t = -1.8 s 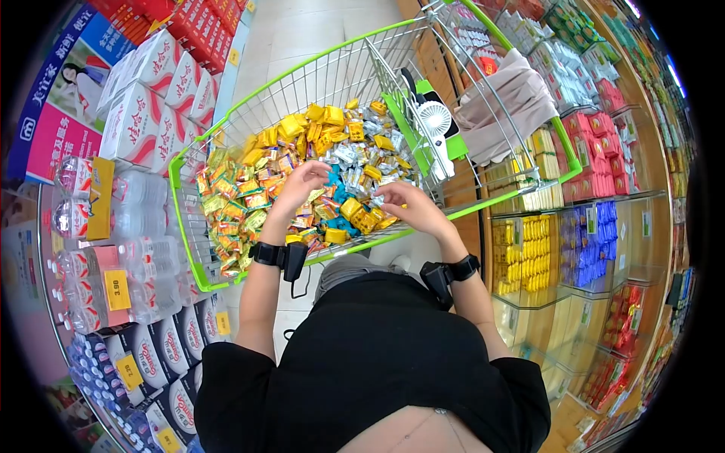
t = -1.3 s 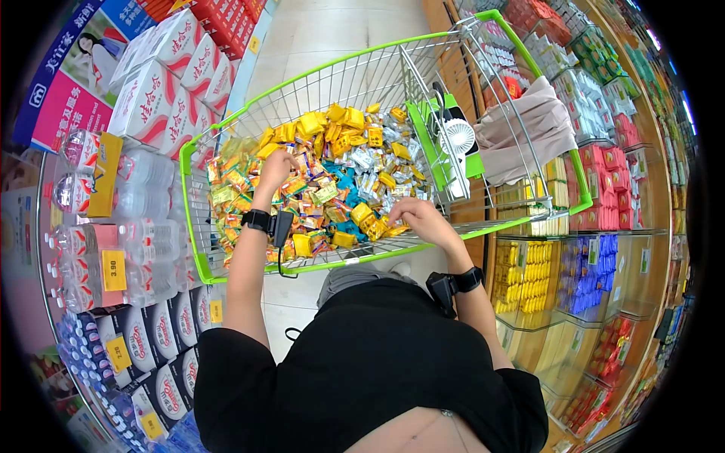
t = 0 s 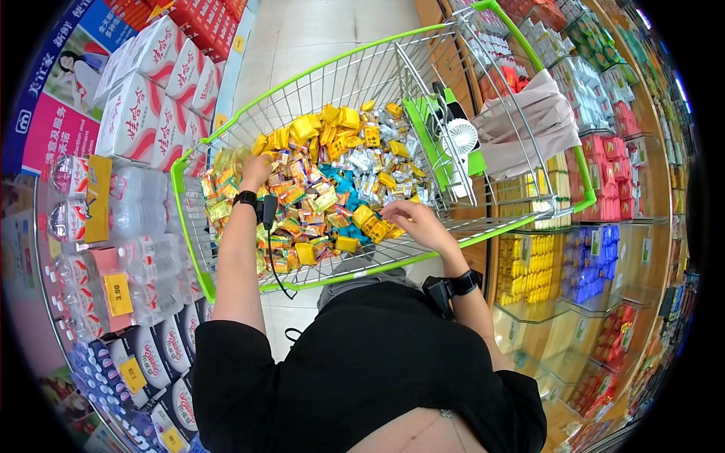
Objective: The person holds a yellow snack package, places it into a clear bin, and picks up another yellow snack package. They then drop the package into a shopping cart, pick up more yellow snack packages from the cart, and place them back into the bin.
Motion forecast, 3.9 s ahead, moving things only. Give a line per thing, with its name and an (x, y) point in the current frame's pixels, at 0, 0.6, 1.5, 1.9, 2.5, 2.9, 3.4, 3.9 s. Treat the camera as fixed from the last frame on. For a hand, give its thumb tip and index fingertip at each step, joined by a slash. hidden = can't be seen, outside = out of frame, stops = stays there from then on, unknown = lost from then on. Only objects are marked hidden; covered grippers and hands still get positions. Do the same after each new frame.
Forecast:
yellow snack package: (263, 160) (285, 152) (432, 207) (441, 220) (446, 211) (442, 209) (436, 209) (428, 212)
left hand: (269, 163)/(271, 158) (290, 154)/(290, 140) (427, 215)/(416, 199) (439, 233)/(435, 207) (445, 225)/(435, 189) (422, 194)/(423, 185) (346, 168)/(344, 171) (284, 149)/(275, 144)
right hand: (393, 214)/(386, 212) (409, 219)/(404, 213) (441, 233)/(440, 215) (459, 224)/(457, 211) (457, 222)/(460, 199) (451, 213)/(455, 192) (442, 209)/(446, 195) (436, 211)/(440, 197)

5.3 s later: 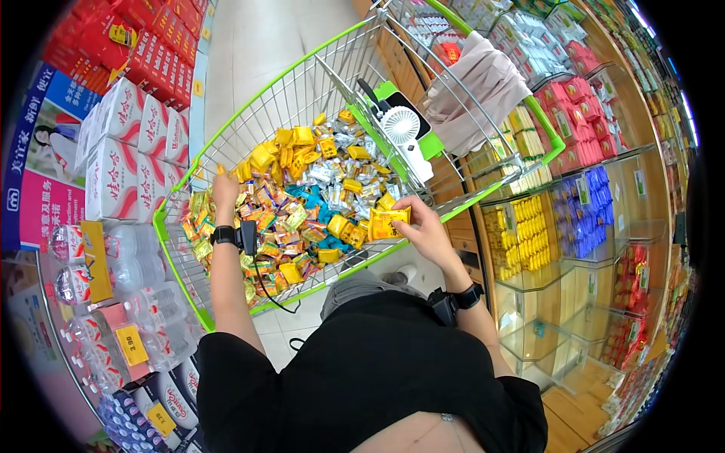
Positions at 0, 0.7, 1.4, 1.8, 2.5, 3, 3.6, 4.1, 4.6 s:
yellow snack package: (389, 223) (418, 229) (487, 232) (530, 245) (561, 285) (570, 312) (580, 294) (591, 277) (558, 261)
yellow snack package: (223, 173) (333, 173) (485, 213) (524, 251) (557, 292) (568, 307) (579, 287) (589, 272) (555, 260)
left hand: (235, 175)/(228, 175) (318, 179)/(317, 170) (479, 228)/(470, 195) (520, 266)/(523, 226) (555, 296)/(559, 279) (564, 307)/(570, 294) (577, 286)/(581, 273) (587, 271)/(596, 260) (554, 259)/(556, 253)
right hand: (395, 222)/(397, 207) (428, 231)/(428, 217) (489, 239)/(498, 227) (531, 256)/(537, 238) (562, 295)/(563, 281) (568, 318)/(573, 305) (576, 296)/(584, 286) (585, 277)/(597, 271) (556, 269)/(562, 263)

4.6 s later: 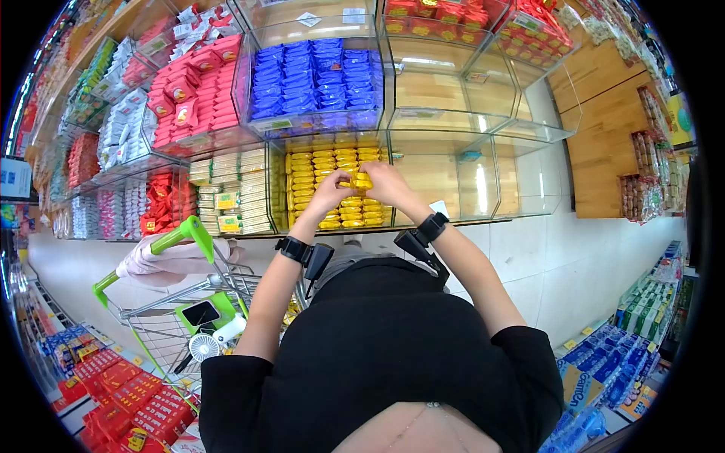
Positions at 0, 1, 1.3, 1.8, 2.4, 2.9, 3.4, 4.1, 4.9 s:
left hand: (355, 188)/(352, 175) (342, 185)/(345, 181) (342, 188)/(345, 186) (342, 192)/(344, 193) (341, 191)/(341, 193) (339, 192)/(341, 191) (337, 194)/(341, 192) (339, 194)/(343, 191) (363, 197)/(374, 186)
right hand: (370, 185)/(367, 171) (363, 189)/(364, 182) (363, 189)/(363, 183) (366, 192)/(363, 180) (368, 187)/(367, 180) (367, 188)/(368, 188) (364, 198)/(370, 192) (367, 204)/(369, 201) (365, 218)/(365, 213)

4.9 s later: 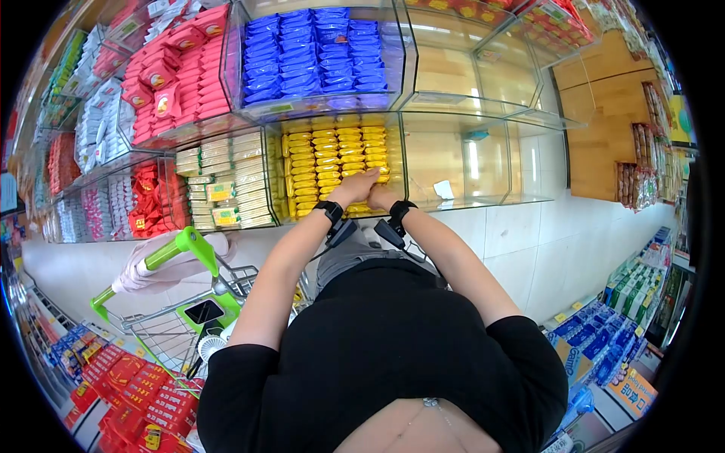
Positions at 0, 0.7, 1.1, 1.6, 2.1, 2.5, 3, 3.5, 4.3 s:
left hand: (369, 181)/(380, 169) (372, 179)/(380, 172) (359, 173)/(370, 165) (349, 189)/(356, 180) (340, 238)/(343, 225) (345, 297)/(346, 285) (328, 363)/(325, 354) (282, 401)/(276, 394) (297, 399)/(301, 395)
right hand: (369, 200)/(368, 194) (372, 200)/(373, 196) (368, 196)/(370, 193) (370, 196)/(371, 194) (365, 228)/(358, 217) (363, 285)/(352, 277) (336, 359)/(323, 356) (297, 394)/(287, 392) (289, 404)/(282, 402)

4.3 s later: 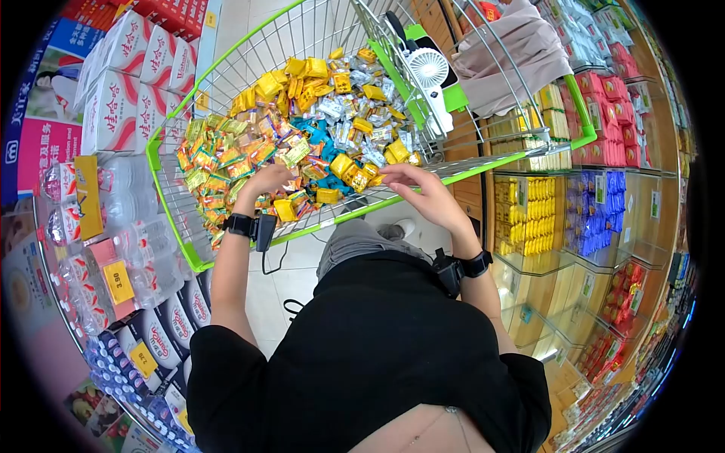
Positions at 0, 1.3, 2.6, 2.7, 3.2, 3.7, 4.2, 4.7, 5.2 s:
yellow snack package: (284, 210) (285, 210) (356, 153) (369, 156) (393, 155) (411, 158) (407, 162) (406, 163) (396, 162)
left hand: (291, 172)/(292, 177) (285, 197)/(282, 203) (324, 158)/(318, 161) (336, 164)/(333, 165) (359, 178)/(356, 170) (357, 166)/(360, 148) (311, 139)/(316, 136) (320, 167)/(318, 167) (331, 191)/(333, 190)
right hand: (394, 183)/(385, 169) (382, 181)/(373, 166) (405, 168)/(391, 158) (412, 157)/(392, 147) (429, 149)/(412, 127) (418, 160)/(421, 129) (415, 164)/(420, 139) (413, 163)/(414, 142) (404, 164)/(405, 145)

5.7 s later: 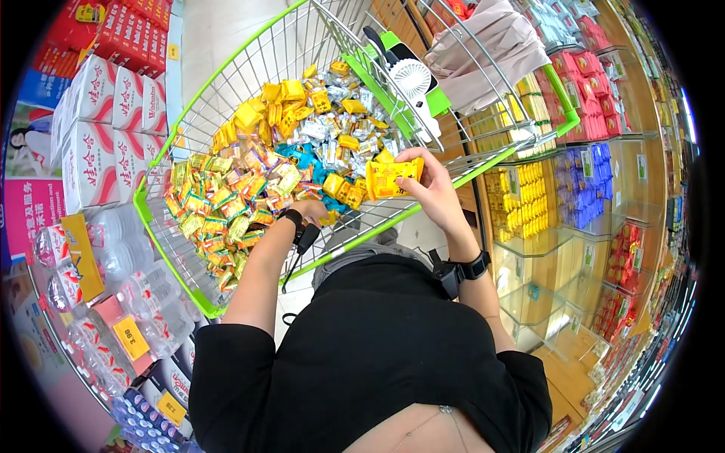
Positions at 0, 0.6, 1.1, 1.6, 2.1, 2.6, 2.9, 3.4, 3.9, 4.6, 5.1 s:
yellow snack package: (393, 179) (387, 184) (406, 183) (436, 184) (462, 175) (479, 162) (495, 162) (522, 171) (556, 199) (580, 244) (583, 254)
yellow snack package: (326, 219) (328, 218) (338, 182) (396, 174) (472, 162) (515, 172) (550, 198) (570, 215) (587, 231) (605, 266) (605, 266)
left hand: (329, 212)/(322, 219) (331, 215)/(325, 218) (327, 180)/(330, 184) (346, 162)/(345, 154) (401, 159)/(397, 147) (437, 164)/(443, 166) (481, 183)/(487, 185) (513, 200)/(519, 203) (545, 217)/(550, 216) (572, 248)/(589, 241) (582, 248)/(594, 242)
right hand: (400, 179)/(399, 159) (394, 185)/(395, 167) (413, 186)/(413, 166) (445, 185)/(443, 165) (470, 178)/(471, 157) (481, 172)/(486, 149) (496, 174)/(492, 151) (533, 183)/(522, 165) (555, 210)/(550, 186) (578, 244)/(575, 225) (577, 253)/(583, 242)

